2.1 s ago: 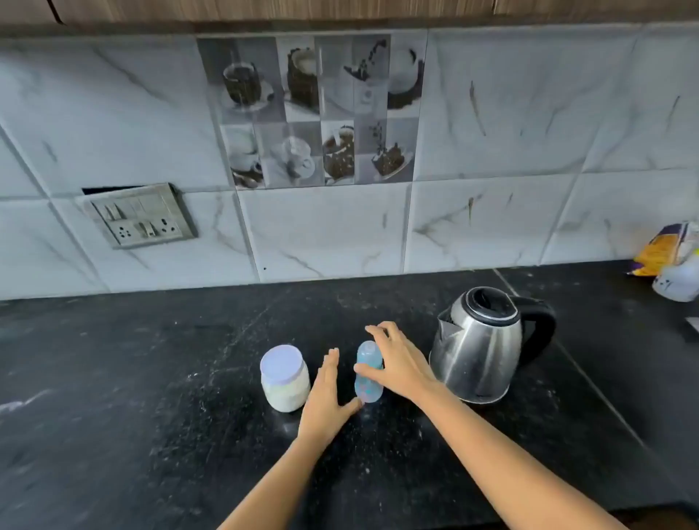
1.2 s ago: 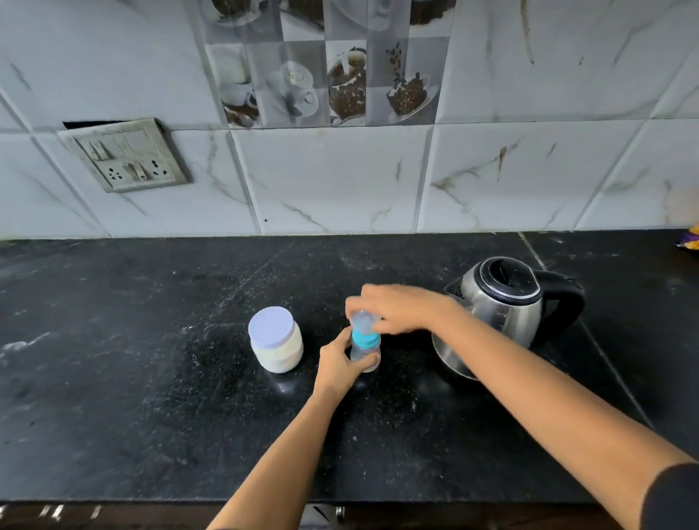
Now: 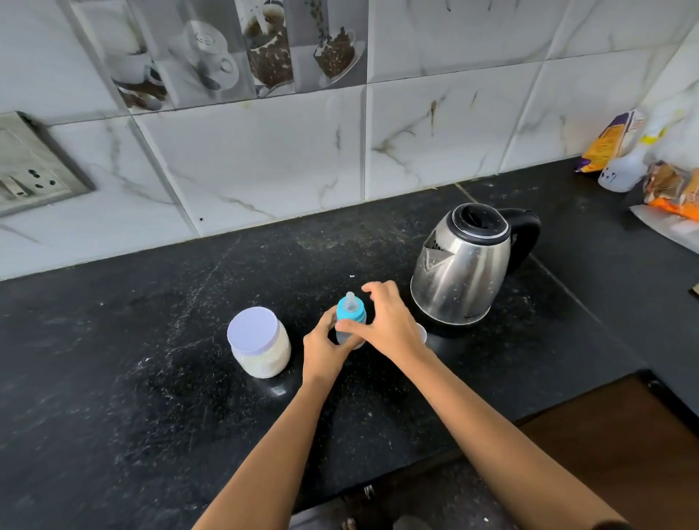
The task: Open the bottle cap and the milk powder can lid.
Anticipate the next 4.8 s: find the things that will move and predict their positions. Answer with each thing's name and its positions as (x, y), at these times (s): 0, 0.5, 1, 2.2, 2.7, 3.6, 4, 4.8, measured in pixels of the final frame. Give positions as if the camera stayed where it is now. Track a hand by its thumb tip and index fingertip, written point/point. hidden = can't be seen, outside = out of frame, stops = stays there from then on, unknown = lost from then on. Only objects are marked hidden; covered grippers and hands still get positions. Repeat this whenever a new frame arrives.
clear baby bottle: (351, 332) (345, 329) (343, 329) (348, 328) (327, 328) stops
blue bottle ring with nipple: (351, 308) (350, 308) (348, 308) (384, 282) (417, 327) (402, 336) stops
left hand: (363, 333)/(349, 303) (362, 335)/(350, 304) (363, 335)/(349, 303) (361, 339)/(350, 309) (353, 356)/(314, 319) (284, 364)/(244, 327) (283, 359)/(250, 331) (280, 366)/(254, 329)
right hand: (336, 325)/(363, 293) (336, 323)/(353, 306) (353, 327)/(328, 296) (372, 299)/(373, 268) (413, 344)/(406, 317) (228, 359)/(244, 315) (246, 356)/(238, 324) (276, 314)/(239, 343)

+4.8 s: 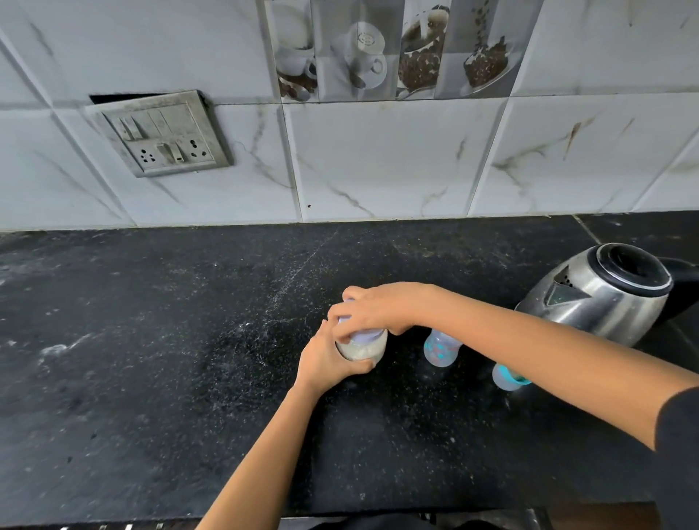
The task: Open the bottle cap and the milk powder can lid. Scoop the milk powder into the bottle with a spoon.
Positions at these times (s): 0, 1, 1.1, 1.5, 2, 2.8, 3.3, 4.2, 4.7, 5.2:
clear baby bottle: (441, 348) (441, 348) (441, 348) (441, 348) (441, 348) (441, 348) (441, 348) (441, 348) (441, 348) (461, 340)
lavender jar lid: (358, 326) (391, 308) stops
mint green measuring scoop: hidden (364, 329) (364, 329) (365, 336) (367, 331) (380, 341) (383, 342) (411, 318) (481, 324) (476, 327)
left hand: (373, 364)/(351, 322) (374, 348)/(352, 305) (375, 348)/(351, 306) (383, 359)/(362, 312) (393, 361)/(366, 315) (387, 363)/(365, 314) (390, 361)/(370, 316) (376, 347)/(346, 306) (459, 370)/(428, 309) (465, 355)/(453, 322)
right hand: (381, 313)/(343, 332) (388, 277)/(384, 277) (374, 312)/(372, 312) (379, 320)/(377, 307) (378, 326)/(378, 327) (395, 332)/(395, 335) (402, 335)/(400, 337) (438, 320)/(435, 324) (512, 327)/(510, 330) (503, 319)/(499, 325)

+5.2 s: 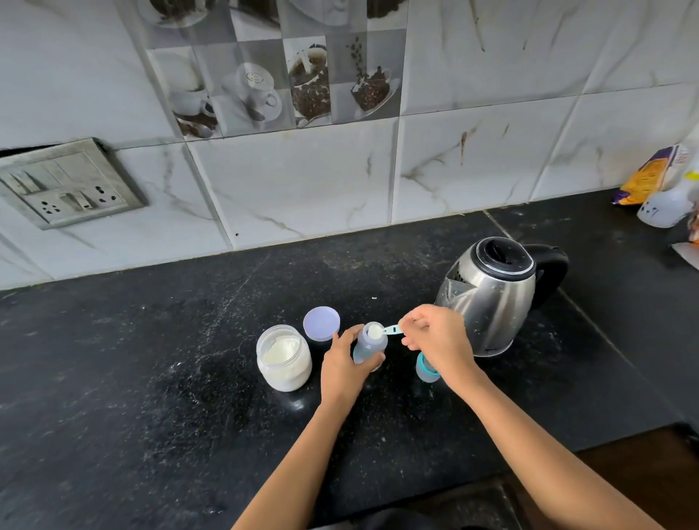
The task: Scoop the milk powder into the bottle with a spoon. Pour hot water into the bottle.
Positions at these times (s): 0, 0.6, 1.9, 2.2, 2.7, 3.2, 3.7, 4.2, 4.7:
mint green measuring scoop: (388, 330) (386, 344) (352, 309) (296, 334) (283, 348) stops
steel electric kettle: (490, 295) (490, 295) (490, 295) (490, 295) (490, 295) (490, 295) (486, 296) (482, 286) (469, 280)
left hand: (383, 357)/(370, 328) (389, 362)/(375, 336) (327, 363)/(296, 338) (288, 368)/(243, 339) (297, 362)/(251, 328) (382, 358)/(348, 316) (395, 356)/(365, 324) (398, 354)/(380, 329) (403, 351)/(383, 325)
right hand: (406, 319)/(404, 326) (402, 343)/(405, 344) (381, 314)/(376, 309) (320, 319)/(309, 320) (327, 313)/(326, 314) (526, 256)/(527, 249) (544, 235)/(534, 259) (510, 219)/(509, 238) (454, 227)/(480, 232)

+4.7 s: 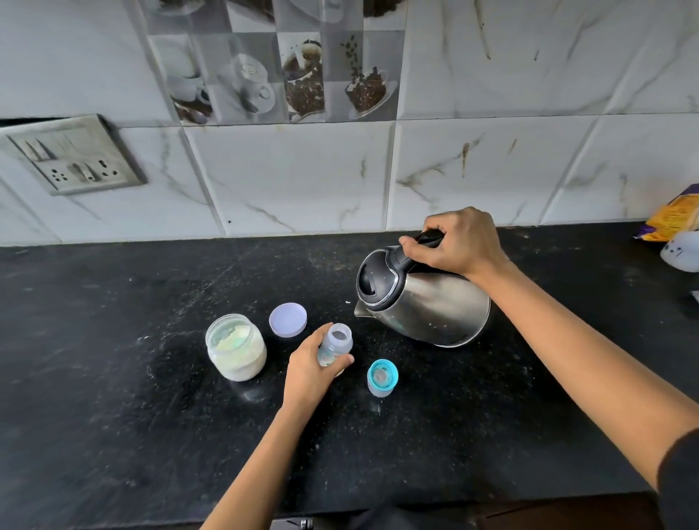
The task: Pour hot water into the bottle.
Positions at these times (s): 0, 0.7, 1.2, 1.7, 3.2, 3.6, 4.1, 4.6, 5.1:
steel electric kettle: (422, 296) (415, 285) (413, 281) (415, 278) (419, 265) (421, 263) (420, 262) (418, 264) (413, 270)
right hand: (405, 237)/(438, 247) (368, 247)/(411, 240) (357, 248)/(401, 236) (354, 246)/(399, 232) (348, 234)/(395, 218) (349, 230)/(396, 214) (347, 227)/(395, 212) (345, 232)/(392, 214) (341, 242)/(387, 222)

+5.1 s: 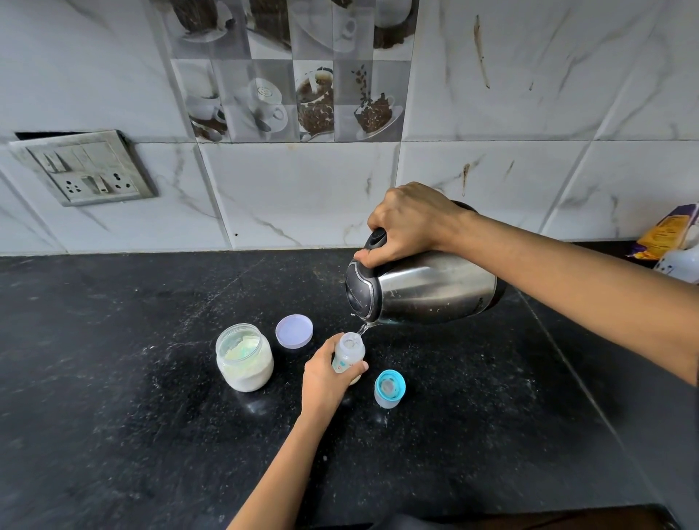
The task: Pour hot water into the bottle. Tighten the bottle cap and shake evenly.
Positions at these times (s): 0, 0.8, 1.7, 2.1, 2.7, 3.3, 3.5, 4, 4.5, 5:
blue bottle ring with nipple: (390, 386) (390, 386) (390, 386) (390, 386) (390, 386) (388, 388) (390, 388) (385, 341) (342, 341) (340, 337)
steel electric kettle: (422, 281) (417, 298) (444, 312) (458, 319) stops
left hand: (366, 365)/(349, 338) (367, 365)/(351, 338) (366, 368)/(350, 340) (363, 369)/(347, 341) (360, 368)/(350, 339) (391, 423)/(377, 382) (393, 415)/(381, 387) (356, 397)/(335, 366) (351, 375)/(344, 347) (346, 376)/(343, 349)
right hand: (356, 252)/(399, 234) (359, 263)/(405, 248) (471, 251)/(481, 270) (523, 267)/(510, 281) (406, 385)/(398, 361) (384, 404)/(382, 366) (381, 404)/(383, 375) (371, 360)/(382, 321) (352, 356)/(330, 337) (321, 348)/(352, 335)

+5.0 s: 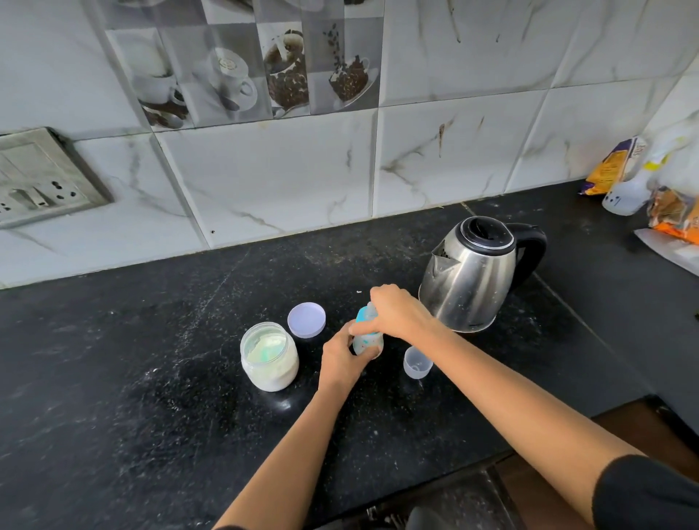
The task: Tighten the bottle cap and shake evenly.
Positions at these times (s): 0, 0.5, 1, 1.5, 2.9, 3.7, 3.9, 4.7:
clear bottle cap: (417, 363) (417, 363) (417, 363) (417, 363) (414, 361) (369, 304) (369, 310) (366, 315)
left hand: (376, 351)/(366, 326) (378, 348)/(364, 320) (378, 349)/(362, 320) (375, 351)/(366, 319) (374, 352)/(362, 323) (373, 352)/(359, 322) (374, 352)/(360, 322) (361, 366)/(335, 339)
right hand: (351, 330)/(377, 311) (365, 341)/(361, 310) (368, 338)/(358, 304) (359, 330)/(359, 309) (399, 374)/(400, 319) (367, 320)/(358, 282) (370, 326)/(359, 291) (361, 345)/(356, 299)

